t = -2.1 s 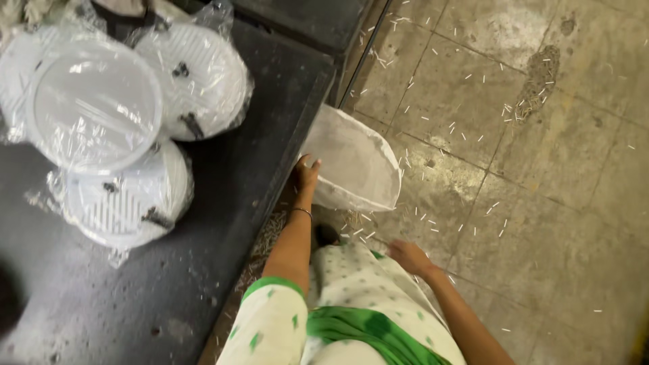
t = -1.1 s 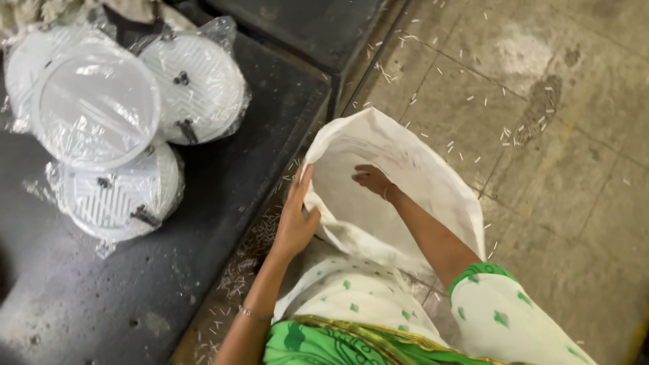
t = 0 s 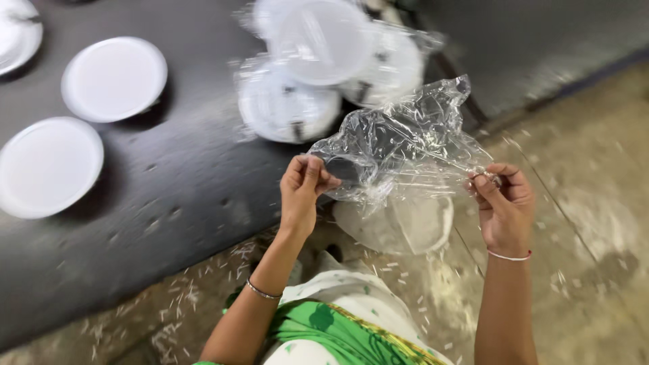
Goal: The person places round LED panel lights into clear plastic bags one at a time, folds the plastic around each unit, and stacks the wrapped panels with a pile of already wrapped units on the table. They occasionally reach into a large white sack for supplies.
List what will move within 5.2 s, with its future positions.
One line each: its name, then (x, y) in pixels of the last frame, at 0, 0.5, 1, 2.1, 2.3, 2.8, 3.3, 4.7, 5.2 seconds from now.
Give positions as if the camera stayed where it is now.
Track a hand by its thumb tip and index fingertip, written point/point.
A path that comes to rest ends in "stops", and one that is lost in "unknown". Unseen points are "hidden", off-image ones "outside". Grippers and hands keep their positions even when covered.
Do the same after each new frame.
clear plastic bag: (396, 142) (81, 238) (53, 265) (170, 223) (175, 210) (181, 220) (187, 222) (81, 221) (78, 219)
round white LED panel: (49, 167) (49, 167) (49, 167) (49, 167) (49, 167) (49, 167) (49, 167) (167, 124) (196, 198)
left hand: (314, 162)/(319, 167) (75, 243)/(51, 251) (56, 269)/(52, 228) (101, 240)/(114, 240) (99, 240)/(107, 241) (126, 209)/(112, 191) (191, 193)/(156, 171) (108, 189)/(71, 176) (115, 184)/(93, 168)
right hand: (484, 182)/(493, 171) (129, 262)/(133, 191) (148, 213)/(135, 214) (206, 233)/(178, 202) (225, 209)/(217, 182) (245, 253)/(211, 207) (220, 227)/(216, 218) (219, 100)/(208, 99) (214, 151)/(212, 160)

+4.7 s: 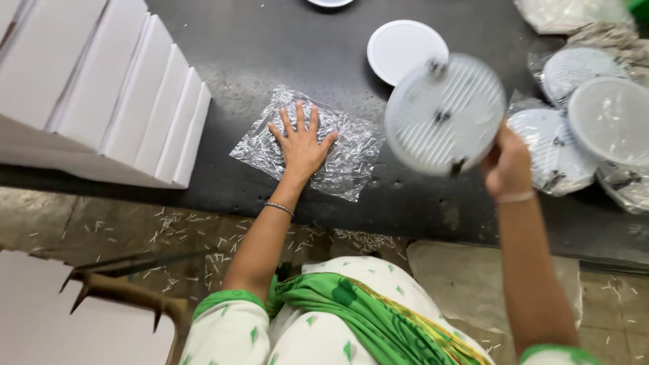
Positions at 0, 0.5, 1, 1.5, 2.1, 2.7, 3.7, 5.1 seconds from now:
clear plastic bag: (307, 144) (306, 141) (289, 135) (338, 126) (365, 129) (350, 140) (402, 187) (401, 185)
round white LED panel: (444, 115) (389, 177) (371, 170) (380, 179) (371, 167) (353, 130) (396, 204) (398, 196)
left hand: (335, 131)/(313, 105) (345, 131)/(327, 108) (372, 140)/(355, 105) (408, 153)/(412, 147) (324, 158)/(315, 158) (328, 188)/(326, 209) (391, 136)/(389, 143) (413, 150)/(408, 135)
right hand: (503, 120)/(486, 113) (433, 150)/(420, 155) (415, 173)/(403, 167) (427, 185)/(416, 178) (412, 186)/(399, 179) (385, 151)/(381, 145) (435, 154)/(419, 155) (412, 144)/(398, 145)

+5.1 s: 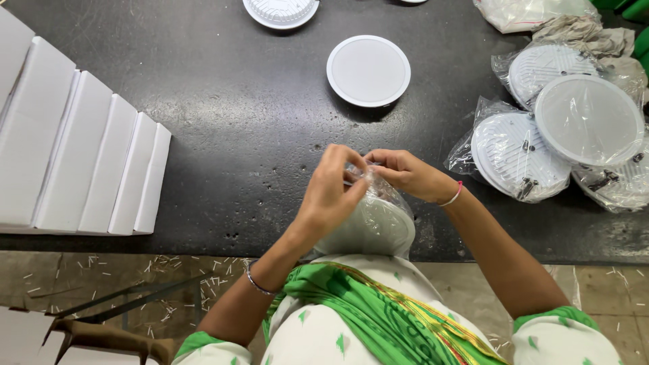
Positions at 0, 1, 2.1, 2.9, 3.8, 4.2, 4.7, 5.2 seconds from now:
large white sack: (496, 307) (496, 307) (503, 281) (526, 364) (557, 312) (514, 296) stops
clear plastic bag: (367, 211) (449, 154) (576, 116) stops
round white LED panel: (367, 221) (449, 154) (576, 116) stops
clear plastic bag: hidden hidden hidden hidden (554, 305) (603, 295) (390, 177) (338, 167)
left hand: (368, 181)/(361, 166) (307, 179)/(309, 163) (486, 320)/(492, 312) (509, 344)/(542, 330) (528, 310)/(540, 279) (594, 305)/(589, 239) (334, 137)/(345, 132) (277, 142)/(262, 130)
right hand: (371, 170)/(359, 170) (491, 201)/(509, 185) (500, 299)/(532, 299) outside/(505, 358) (576, 319)/(577, 315) (642, 324)/outside (439, 202)/(438, 188) (362, 207)/(389, 148)

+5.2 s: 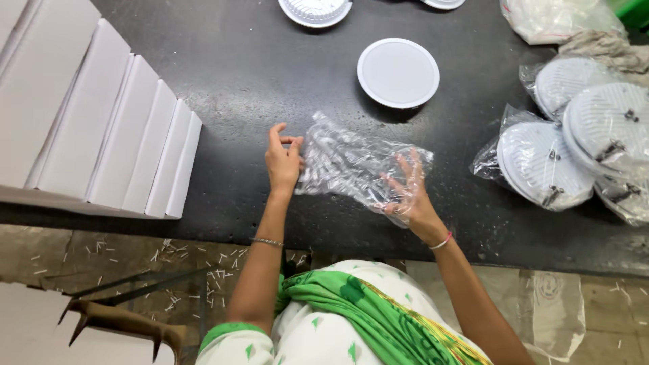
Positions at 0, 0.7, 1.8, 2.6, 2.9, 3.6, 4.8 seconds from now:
clear plastic bag: (360, 167) (351, 161) (341, 154) (320, 152) (326, 156) (327, 157) (318, 154)
left hand: (300, 140)/(285, 127) (302, 173)/(285, 169) (286, 184)/(273, 176) (298, 125)/(284, 104) (320, 132)/(302, 111) (321, 132)/(300, 107) (380, 183)/(365, 144)
right hand: (384, 209)/(414, 152) (370, 178)/(358, 156) (309, 183)/(293, 156) (295, 142)/(286, 115) (361, 147)/(358, 123) (387, 212)/(384, 206) (403, 99)/(399, 79)

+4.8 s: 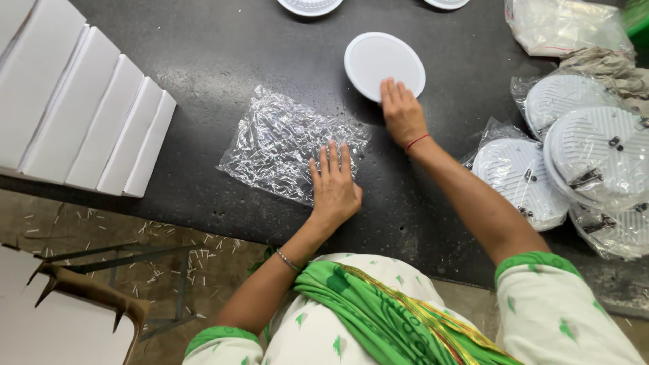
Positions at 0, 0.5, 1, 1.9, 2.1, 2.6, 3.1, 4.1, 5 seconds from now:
clear plastic bag: (292, 147) (284, 143) (302, 143) (336, 151) (332, 146) (361, 185) (353, 198) (344, 206) (356, 209)
round white LED panel: (384, 67) (414, 161) (384, 178) (329, 150) (325, 146) (357, 201) (353, 212) (346, 217) (356, 223)
left hand: (353, 184)/(340, 142) (348, 141)/(337, 129) (378, 172)/(374, 151) (341, 218)/(346, 159) (351, 179)/(364, 159) (322, 145)/(339, 158) (350, 155)/(344, 145) (310, 164)/(335, 165) (380, 193)/(352, 153)
right hand: (387, 100)/(385, 78) (469, 161)/(458, 165) (431, 187)/(418, 188) (376, 152)/(372, 152) (372, 147)/(367, 149) (399, 150)/(382, 151) (377, 175)/(363, 171) (365, 181)/(356, 178) (369, 173)/(364, 174)

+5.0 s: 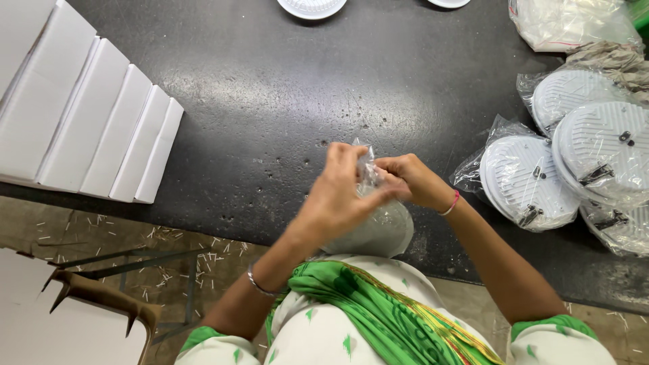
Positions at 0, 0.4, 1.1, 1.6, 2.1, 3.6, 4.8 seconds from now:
clear plastic bag: (367, 211) (363, 214) (386, 231) (417, 145) (491, 96) (483, 92) (483, 92)
round white LED panel: (367, 225) (362, 224) (385, 236) (422, 147) (490, 97) (484, 93) (484, 93)
round white LED panel: (311, 5) (311, 5) (311, 5) (311, 5) (311, 5) (302, 142) (274, 128)
left hand: (390, 194)/(360, 155) (367, 181)/(359, 133) (372, 199)/(374, 186) (366, 167)/(348, 129) (346, 136)/(344, 115) (271, 158)/(263, 147) (256, 151)/(259, 138)
right hand: (377, 174)/(372, 175) (378, 174)/(379, 187) (377, 195)/(375, 190) (463, 151)/(458, 149) (489, 120)/(493, 126) (347, 140)/(345, 138) (282, 194)/(273, 159)

